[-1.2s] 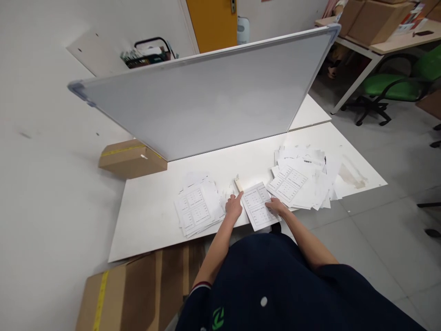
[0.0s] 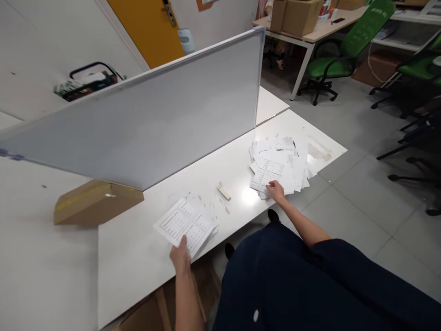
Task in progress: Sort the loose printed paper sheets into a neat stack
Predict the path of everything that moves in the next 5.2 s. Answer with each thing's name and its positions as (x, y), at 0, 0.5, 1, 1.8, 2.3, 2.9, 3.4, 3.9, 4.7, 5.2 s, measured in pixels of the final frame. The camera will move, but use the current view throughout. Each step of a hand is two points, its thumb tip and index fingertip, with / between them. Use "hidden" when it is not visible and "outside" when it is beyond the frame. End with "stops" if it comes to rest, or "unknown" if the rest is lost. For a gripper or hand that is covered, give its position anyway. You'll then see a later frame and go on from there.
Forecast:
printed form sheets: (185, 226) (186, 228) (178, 234) stops
printed form sheets: (267, 174) (268, 175) (248, 184) (205, 213) (214, 212) (218, 210) (226, 212) (229, 209) (237, 208) (252, 208)
left hand: (186, 234)/(182, 234) (186, 239)/(168, 247) (209, 218)/(204, 213) (201, 220)/(205, 220) (208, 218)/(214, 218) (212, 217)/(200, 211) (222, 215)/(223, 211) (223, 214)/(225, 212) (228, 216)/(231, 210) (227, 213)/(222, 205)
right hand: (266, 186)/(268, 184) (273, 180)/(284, 176) (262, 182)/(264, 185) (258, 174)/(257, 176) (232, 194)/(242, 198) (234, 204)/(234, 205) (238, 202)/(237, 201) (240, 201)/(237, 202) (244, 203)/(242, 202) (257, 201)/(256, 200)

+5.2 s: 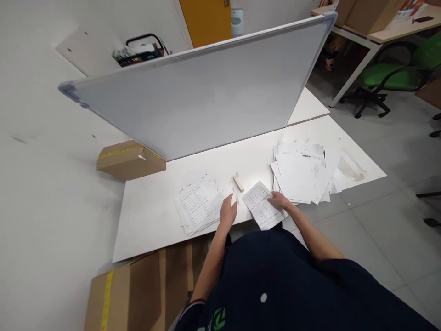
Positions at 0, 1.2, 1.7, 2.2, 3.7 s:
printed form sheets: (263, 205) (263, 192) (210, 201) (195, 206) (194, 207)
left hand: (237, 202)/(233, 194) (244, 199)/(235, 191) (205, 210)/(204, 209) (197, 214)/(182, 212) (225, 199)/(226, 201)
right hand: (268, 200)/(267, 199) (271, 190)/(270, 189) (261, 190)/(259, 190) (282, 179)/(289, 175) (252, 200)/(258, 202)

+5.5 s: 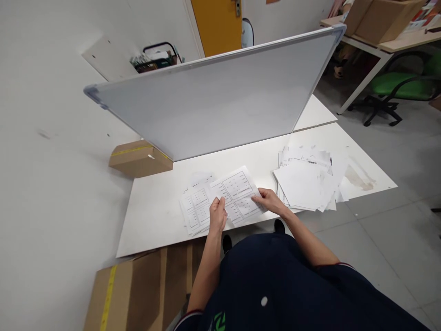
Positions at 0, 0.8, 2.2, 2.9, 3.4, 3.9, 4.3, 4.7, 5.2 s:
printed form sheets: (236, 195) (243, 207) (266, 207) (265, 205) (263, 204) (250, 199) (198, 207) (197, 209) (197, 210)
left hand: (223, 198)/(225, 197) (236, 208)/(239, 208) (241, 204)/(240, 197) (242, 199)/(244, 190) (242, 203)/(245, 193) (243, 201)/(241, 198) (195, 212)/(193, 210) (194, 215)/(180, 213) (215, 210)/(208, 201)
right hand: (254, 196)/(254, 199) (256, 204)/(253, 203) (271, 202)/(272, 203) (270, 201)/(271, 202) (267, 200)/(268, 202) (258, 195)/(257, 196) (277, 190)/(278, 187) (285, 189)/(289, 188) (289, 185)/(290, 189)

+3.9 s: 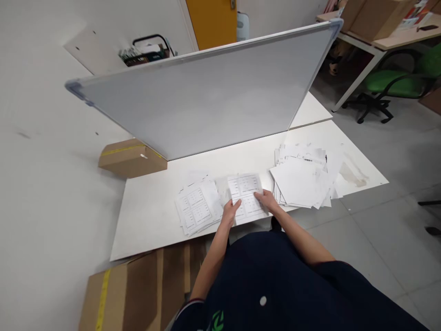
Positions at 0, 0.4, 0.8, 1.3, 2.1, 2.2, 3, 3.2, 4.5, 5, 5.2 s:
printed form sheets: (247, 198) (194, 207) (193, 209) stops
printed form sheets: (296, 182) (296, 182) (296, 182) (295, 175) (248, 201) (246, 199) (239, 195) (239, 196) (240, 204) (242, 194) (246, 197)
left hand: (240, 200)/(237, 197) (191, 211)/(189, 210) (190, 215)/(176, 213) (212, 210)/(204, 201) (229, 197)/(233, 197) (226, 197)/(229, 197) (223, 197)/(226, 191) (224, 198)/(227, 192) (234, 206)/(237, 204) (232, 204)/(230, 198) (235, 203)/(236, 199)
right hand: (255, 193)/(254, 194) (274, 188)/(275, 185) (281, 186)/(285, 186) (285, 182)/(286, 187) (263, 191)/(263, 200) (267, 188)/(268, 196) (257, 189)/(257, 192) (254, 190)/(254, 193) (254, 201)/(251, 201) (253, 193)/(249, 192) (253, 197)/(249, 195)

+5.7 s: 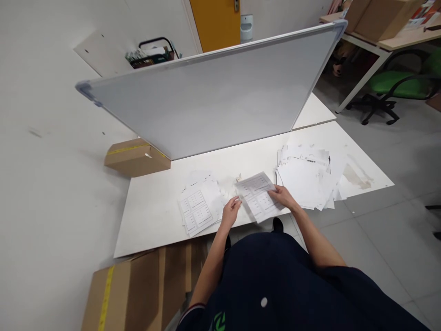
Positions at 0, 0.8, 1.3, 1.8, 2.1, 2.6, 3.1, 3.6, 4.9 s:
printed form sheets: (258, 196) (262, 202) (263, 202) (232, 201) (193, 209) stops
mostly blank white sheets: hidden hidden hidden (298, 182) (298, 182) (298, 178) (265, 190) (246, 195) (245, 207)
left hand: (240, 203)/(240, 199) (242, 201)/(243, 191) (243, 202)/(243, 192) (225, 204)/(224, 203) (188, 214)/(186, 213) (193, 219)/(178, 217) (230, 205)/(225, 199) (232, 200)/(235, 199) (226, 200)/(231, 200)
right hand: (270, 193)/(267, 192) (269, 202)/(268, 202) (271, 200)/(271, 200) (253, 197)/(251, 198) (284, 188)/(290, 183) (289, 185)/(291, 186) (276, 184)/(279, 190) (263, 192)/(271, 198) (258, 190)/(259, 197)

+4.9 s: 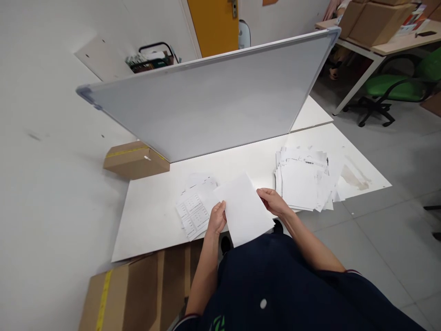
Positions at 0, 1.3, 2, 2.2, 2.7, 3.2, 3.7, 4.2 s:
mostly blank white sheets: (244, 209) (238, 194) (240, 199) (238, 199) (239, 201) (242, 207) stops
left hand: (226, 201)/(230, 202) (223, 198)/(224, 205) (224, 199)/(226, 205) (223, 199)/(226, 202) (224, 201)/(225, 199) (237, 211)/(236, 203) (231, 209)/(229, 204) (236, 208)/(236, 205)
right hand: (257, 191)/(259, 199) (256, 187)/(257, 191) (254, 189)/(255, 192) (253, 189)/(253, 186) (251, 197)/(249, 196) (257, 204)/(254, 205) (254, 198)/(251, 199) (252, 202)/(250, 203)

